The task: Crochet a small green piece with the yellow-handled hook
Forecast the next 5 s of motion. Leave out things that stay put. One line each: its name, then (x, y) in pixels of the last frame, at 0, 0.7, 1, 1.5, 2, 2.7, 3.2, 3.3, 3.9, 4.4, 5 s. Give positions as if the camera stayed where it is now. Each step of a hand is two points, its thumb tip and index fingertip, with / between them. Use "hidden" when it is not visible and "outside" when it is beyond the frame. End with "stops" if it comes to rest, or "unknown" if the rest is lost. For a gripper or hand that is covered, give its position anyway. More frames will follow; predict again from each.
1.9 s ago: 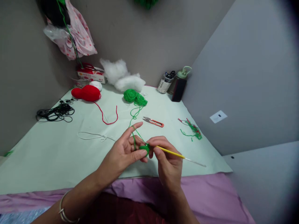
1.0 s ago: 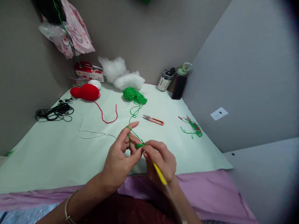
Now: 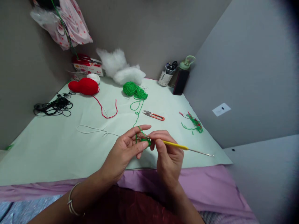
yellow-handled crochet hook: (176, 146) (158, 173) (180, 147) (180, 143) (178, 139) (175, 146) (182, 144) (174, 144) (173, 141) (178, 140) (183, 145)
left hand: (151, 139)/(151, 126) (150, 143)/(147, 125) (150, 141)/(150, 125) (149, 139)/(149, 127) (146, 140)/(148, 128) (148, 139)/(148, 124) (147, 138)/(148, 128) (150, 142)/(149, 127) (149, 144)/(150, 130) (146, 142)/(147, 131) (149, 141)/(148, 128)
right hand: (158, 138)/(152, 138) (149, 149)/(143, 144) (162, 141)/(154, 141) (162, 138)/(155, 139) (166, 136)/(157, 140) (158, 140)/(152, 141) (163, 139)/(157, 140) (158, 139)/(153, 140) (157, 138)/(150, 139) (165, 138)/(155, 140) (165, 141)/(156, 143)

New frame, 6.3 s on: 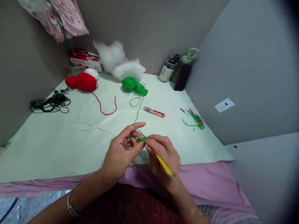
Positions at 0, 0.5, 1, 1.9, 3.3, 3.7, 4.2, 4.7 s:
yellow-handled crochet hook: (164, 164) (177, 151) (176, 145) (177, 134) (177, 138) (180, 141) (183, 146) (185, 150)
small green crochet piece: (142, 139) (143, 141) (143, 140) (144, 142) (147, 142) (143, 141) (145, 143) (143, 139)
left hand: (147, 140)/(145, 124) (149, 139)/(148, 127) (150, 140)/(149, 125) (147, 139)/(149, 127) (148, 140)/(150, 129) (144, 141)/(148, 130) (147, 139)/(147, 124) (147, 136)/(149, 125)
right hand: (149, 147)/(142, 142) (156, 142)/(150, 139) (155, 140)/(148, 139) (166, 132)/(156, 137) (160, 134)/(153, 135) (163, 138)/(153, 139) (165, 140)/(158, 141) (162, 141)/(156, 138)

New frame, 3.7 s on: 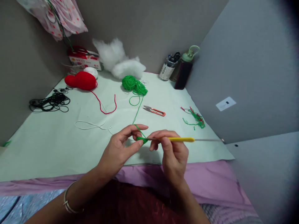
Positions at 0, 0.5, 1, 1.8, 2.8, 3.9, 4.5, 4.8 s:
yellow-handled crochet hook: (180, 139) (184, 144) (186, 148) (179, 135) (181, 149) (179, 147) (179, 141) (179, 136)
small green crochet piece: (143, 140) (145, 142) (142, 138) (143, 141) (141, 139) (146, 141) (148, 143) (144, 142)
left hand: (144, 139)/(148, 128) (147, 138)/(147, 122) (147, 134)/(149, 124) (147, 138)/(149, 122) (143, 139)/(146, 125) (151, 139)/(149, 123) (150, 140)/(151, 128) (146, 140)/(148, 129)
right hand: (163, 136)/(153, 137) (165, 139)/(158, 140) (162, 140)/(156, 136) (166, 131)/(158, 136) (160, 144)/(152, 141) (154, 141)/(147, 138) (160, 136)/(154, 136) (167, 135)/(157, 137)

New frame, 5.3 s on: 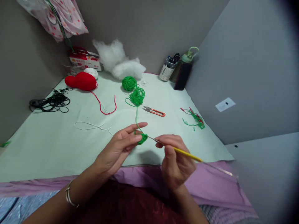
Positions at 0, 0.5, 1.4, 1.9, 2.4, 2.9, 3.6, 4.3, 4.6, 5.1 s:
yellow-handled crochet hook: (187, 154) (169, 165) (176, 157) (178, 151) (156, 173) (170, 155) (175, 136) (160, 170) (177, 143) (183, 145)
loose green yarn bundle: (137, 96) (136, 97) (136, 97) (136, 97) (135, 99) (135, 101) (135, 101) (136, 103) (136, 104) (135, 106)
right hand: (163, 144)/(155, 141) (153, 147)/(146, 140) (156, 148)/(147, 144) (158, 144)/(149, 143) (147, 150)/(140, 144) (150, 145)/(143, 140) (165, 134)/(158, 137) (148, 149)/(142, 143) (161, 138)/(154, 139) (162, 139)/(156, 137)

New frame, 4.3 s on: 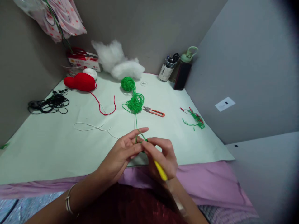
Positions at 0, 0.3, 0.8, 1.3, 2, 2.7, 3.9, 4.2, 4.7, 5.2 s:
yellow-handled crochet hook: (161, 170) (178, 144) (184, 146) (175, 135) (182, 142) (174, 143) (176, 148) (180, 154) (176, 138) (161, 170)
left hand: (147, 142)/(148, 128) (149, 140)/(149, 128) (145, 136)/(147, 126) (146, 141)/(147, 130) (146, 138)/(146, 124) (148, 140)/(149, 129) (150, 143)/(148, 126) (145, 136)/(148, 128) (145, 142)/(147, 131) (148, 141)/(147, 126)
right hand: (149, 149)/(142, 144) (161, 138)/(154, 139) (163, 139)/(156, 138) (164, 134)/(156, 138) (166, 139)/(158, 140) (157, 138)/(151, 138) (155, 142)/(148, 140) (159, 144)/(153, 140) (165, 136)/(155, 138) (150, 150)/(143, 144)

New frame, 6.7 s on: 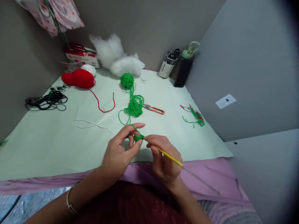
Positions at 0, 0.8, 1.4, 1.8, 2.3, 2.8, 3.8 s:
yellow-handled crochet hook: (171, 157) (163, 163) (176, 135) (155, 166) (170, 155) (175, 138) (179, 137)
small green crochet piece: (139, 138) (142, 143) (143, 141) (140, 142) (143, 139) (145, 140) (145, 141)
left hand: (142, 140)/(143, 125) (146, 135)/(150, 127) (145, 137)/(146, 127) (148, 141)/(145, 124) (149, 138)/(147, 123) (147, 137)/(149, 127) (147, 137)/(146, 122)
right hand: (153, 147)/(145, 142) (150, 145)/(144, 139) (166, 134)/(156, 135) (147, 147)/(140, 141) (151, 142)/(144, 137) (159, 134)/(151, 134) (165, 133)/(158, 134)

